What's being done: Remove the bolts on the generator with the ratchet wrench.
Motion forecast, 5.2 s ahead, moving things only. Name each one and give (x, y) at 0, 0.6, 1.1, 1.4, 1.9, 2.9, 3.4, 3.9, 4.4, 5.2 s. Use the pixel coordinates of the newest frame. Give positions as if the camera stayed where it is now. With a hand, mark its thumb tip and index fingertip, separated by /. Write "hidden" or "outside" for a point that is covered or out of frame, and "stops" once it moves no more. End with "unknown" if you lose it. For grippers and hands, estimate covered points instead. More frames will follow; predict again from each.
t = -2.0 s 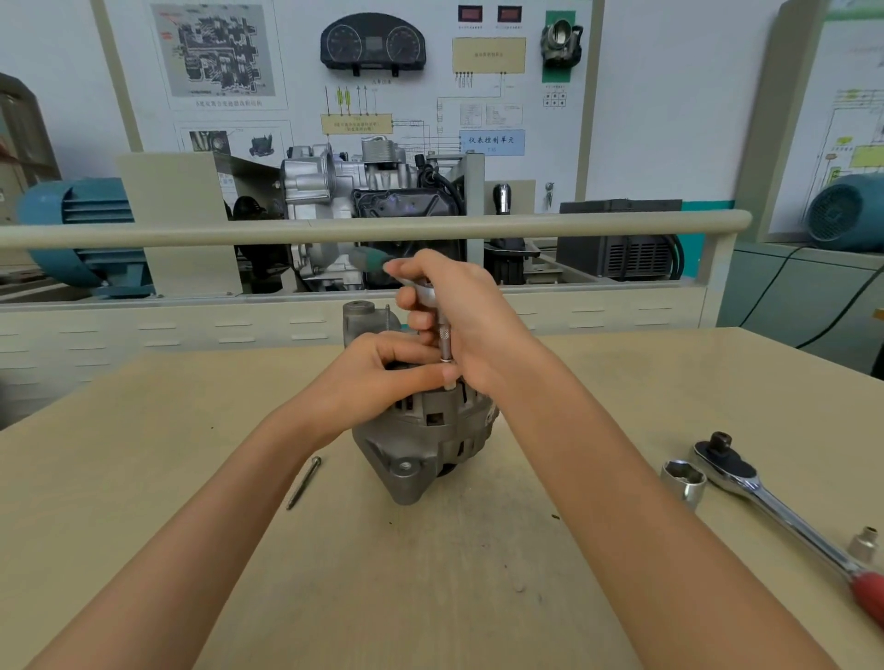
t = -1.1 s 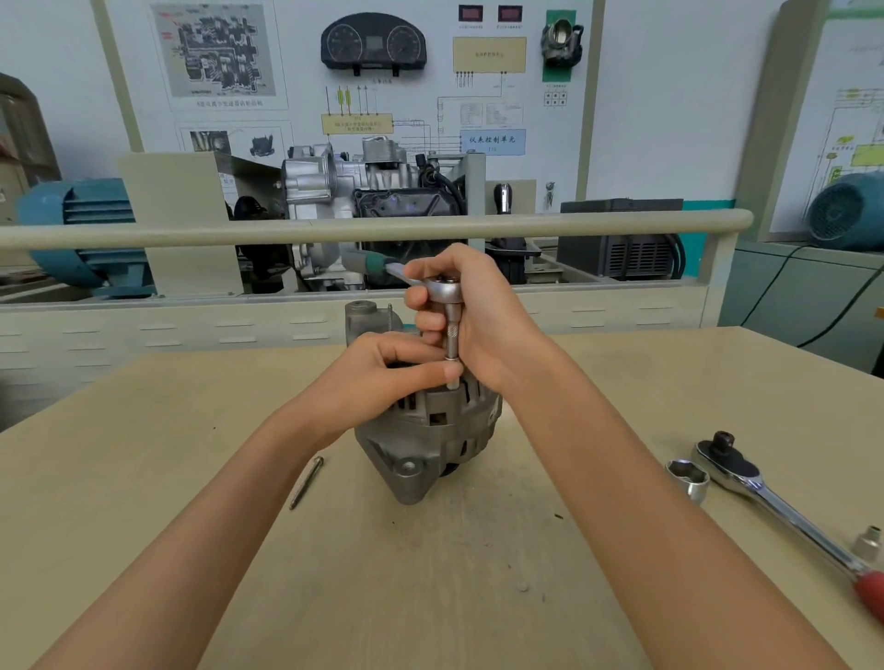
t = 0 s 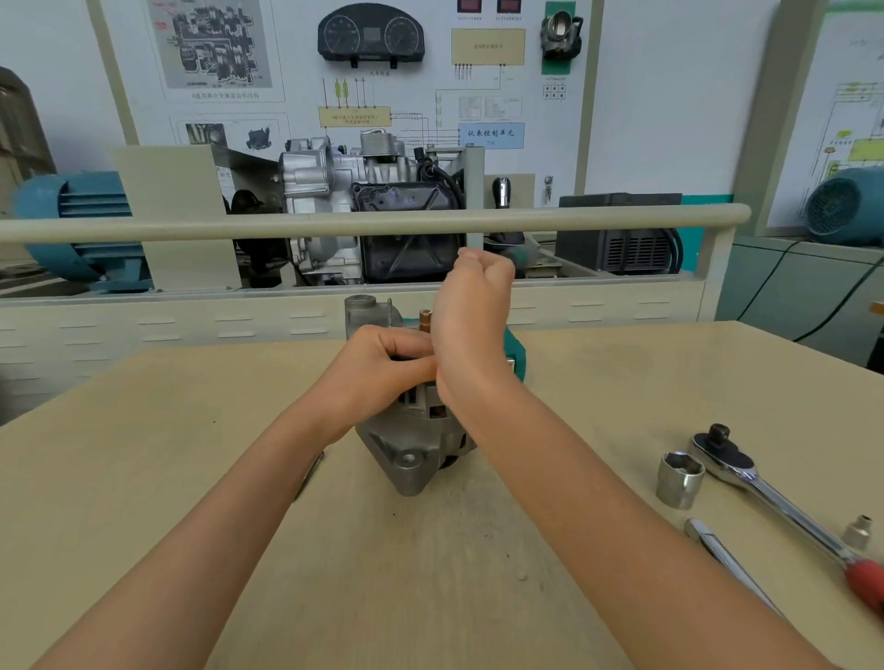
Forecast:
small green-handled ratchet wrench: (515, 257) (436, 273) (439, 281) (433, 277) (440, 282) (429, 283) (525, 265) (437, 279) (503, 253) (447, 282)
left hand: (441, 368)/(462, 387) (466, 362)/(477, 355) (464, 363)/(482, 353) (463, 360)/(477, 360) (464, 359)/(478, 353) (462, 366)/(480, 364) (450, 365)/(476, 373) (463, 360)/(475, 362) (457, 363)/(477, 373) (466, 361)/(481, 359)
right hand: (465, 263)/(454, 254) (458, 241)/(418, 268) (444, 252)/(414, 271) (449, 248)/(417, 272) (444, 252)/(425, 264) (422, 269)/(395, 272) (477, 261)/(461, 258) (425, 267)/(402, 264) (449, 266)/(433, 251) (437, 268)/(424, 260)

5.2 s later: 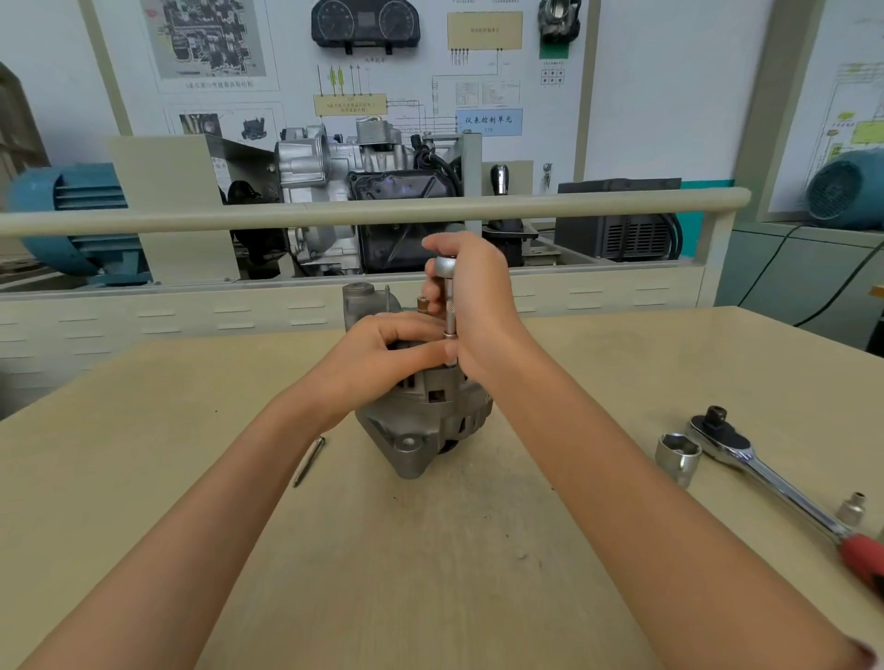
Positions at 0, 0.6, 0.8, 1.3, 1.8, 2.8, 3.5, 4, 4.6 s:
small green-handled ratchet wrench: (443, 267) (518, 253) (439, 265) (511, 234) (425, 261) (523, 242) (527, 244) (427, 262) (432, 262)
left hand: (464, 345)/(478, 343) (445, 350)/(464, 367) (462, 345)/(477, 346) (436, 356)/(459, 373) (460, 346)/(474, 344) (449, 346)/(468, 347) (444, 350)/(462, 366) (459, 347)/(472, 346) (459, 345)/(470, 343)
right hand: (434, 252)/(420, 245) (457, 247)/(443, 243) (425, 250)/(403, 251) (463, 242)/(453, 237) (424, 250)/(400, 249) (470, 247)/(454, 238) (470, 243)/(456, 236) (423, 250)/(395, 242) (424, 247)/(400, 248)

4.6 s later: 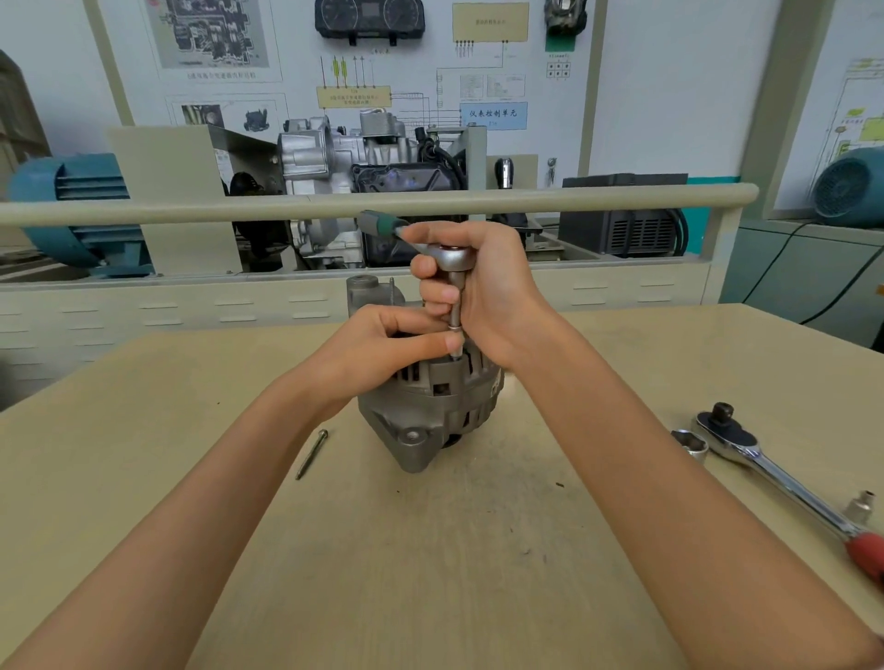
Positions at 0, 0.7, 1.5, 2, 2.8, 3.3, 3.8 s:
right hand: (430, 239)/(406, 239) (434, 237)/(414, 234) (426, 237)/(397, 238) (458, 240)/(444, 225) (463, 213)/(443, 235) (454, 234)/(443, 234) (458, 214)/(436, 240)

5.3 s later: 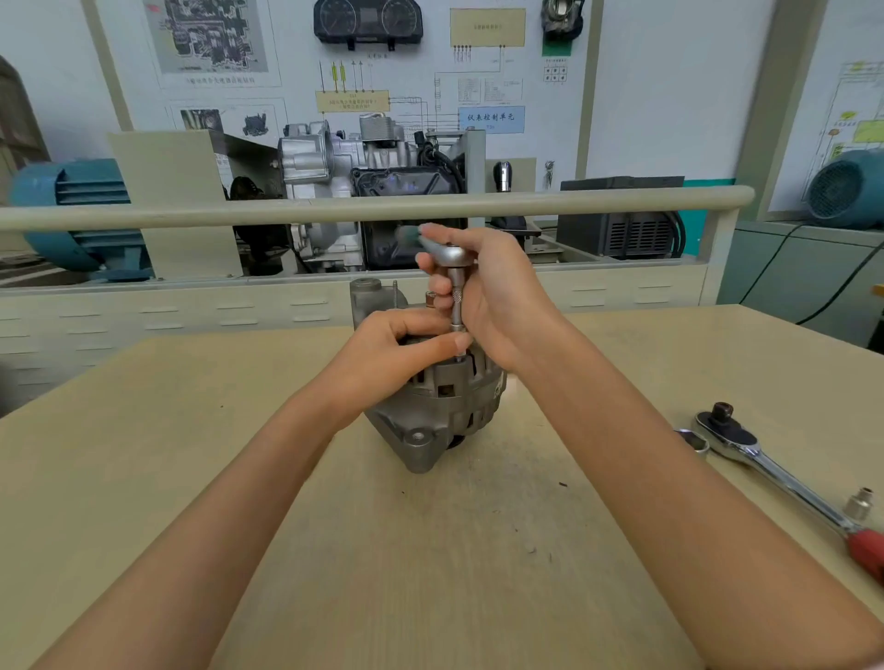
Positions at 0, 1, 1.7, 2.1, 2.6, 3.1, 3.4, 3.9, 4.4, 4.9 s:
small green-handled ratchet wrench: (443, 253) (418, 259) (440, 253) (454, 220) (429, 256) (517, 227) (437, 249) (509, 227) (514, 227) (442, 251)
left hand: (467, 334)/(479, 334) (462, 331)/(476, 331) (465, 326)/(489, 322) (453, 339)/(453, 331) (473, 346)/(480, 326) (467, 347)/(478, 340) (475, 346)/(484, 331) (463, 347)/(469, 341) (456, 345)/(460, 342) (472, 337)/(475, 328)
right hand: (434, 239)/(416, 235) (418, 248)/(386, 246) (439, 239)/(414, 237) (444, 231)/(430, 232) (433, 243)/(395, 242) (453, 242)/(440, 225) (451, 229)/(429, 243) (439, 234)/(434, 236) (436, 230)/(440, 235) (454, 213)/(425, 241)

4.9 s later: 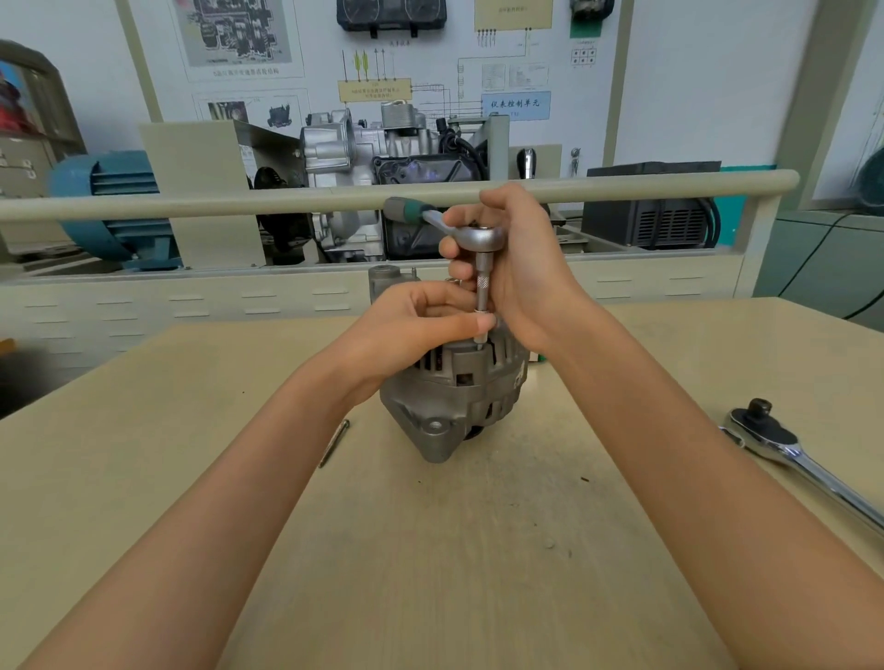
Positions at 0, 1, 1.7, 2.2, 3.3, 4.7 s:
small green-handled ratchet wrench: (463, 235) (474, 234) (467, 239) (470, 224) (546, 215) (479, 228)
left hand: (492, 324)/(495, 315) (495, 326)/(492, 317) (484, 327)/(492, 317) (487, 326)/(493, 320) (475, 334)/(482, 335) (475, 330)/(474, 322)
right hand: (475, 195)/(444, 223) (482, 217)/(449, 220) (471, 215)/(466, 215) (485, 214)/(466, 218) (483, 211)/(478, 211) (455, 205)/(451, 211)

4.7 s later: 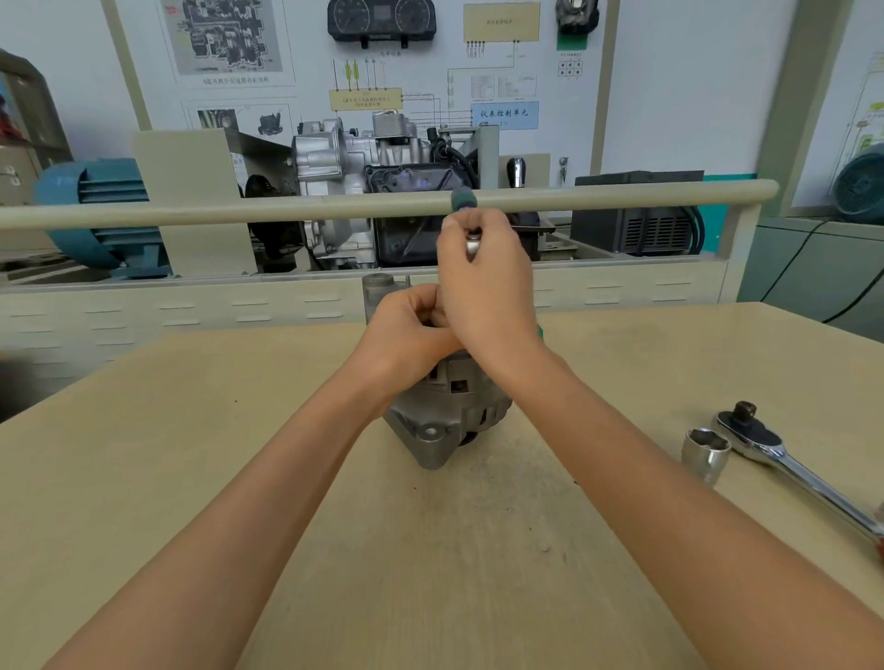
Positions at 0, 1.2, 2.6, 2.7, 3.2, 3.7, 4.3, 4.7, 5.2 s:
small green-handled ratchet wrench: (471, 238) (438, 236) (446, 230) (469, 235) (424, 234) (479, 238) (432, 226) (459, 240) (456, 231)
left hand: (468, 337)/(467, 329) (484, 331)/(489, 320) (476, 332)/(489, 325) (468, 334)/(481, 327) (485, 327)/(497, 318) (486, 327)/(487, 318) (475, 332)/(484, 324) (480, 325)/(495, 321) (475, 334)/(485, 329)
right hand: (448, 215)/(444, 221) (453, 220)/(433, 229) (457, 210)/(452, 239) (450, 216)/(473, 234) (454, 229)/(420, 245) (473, 217)/(475, 238) (438, 222)/(435, 230) (433, 230)/(415, 235) (456, 216)/(462, 218)

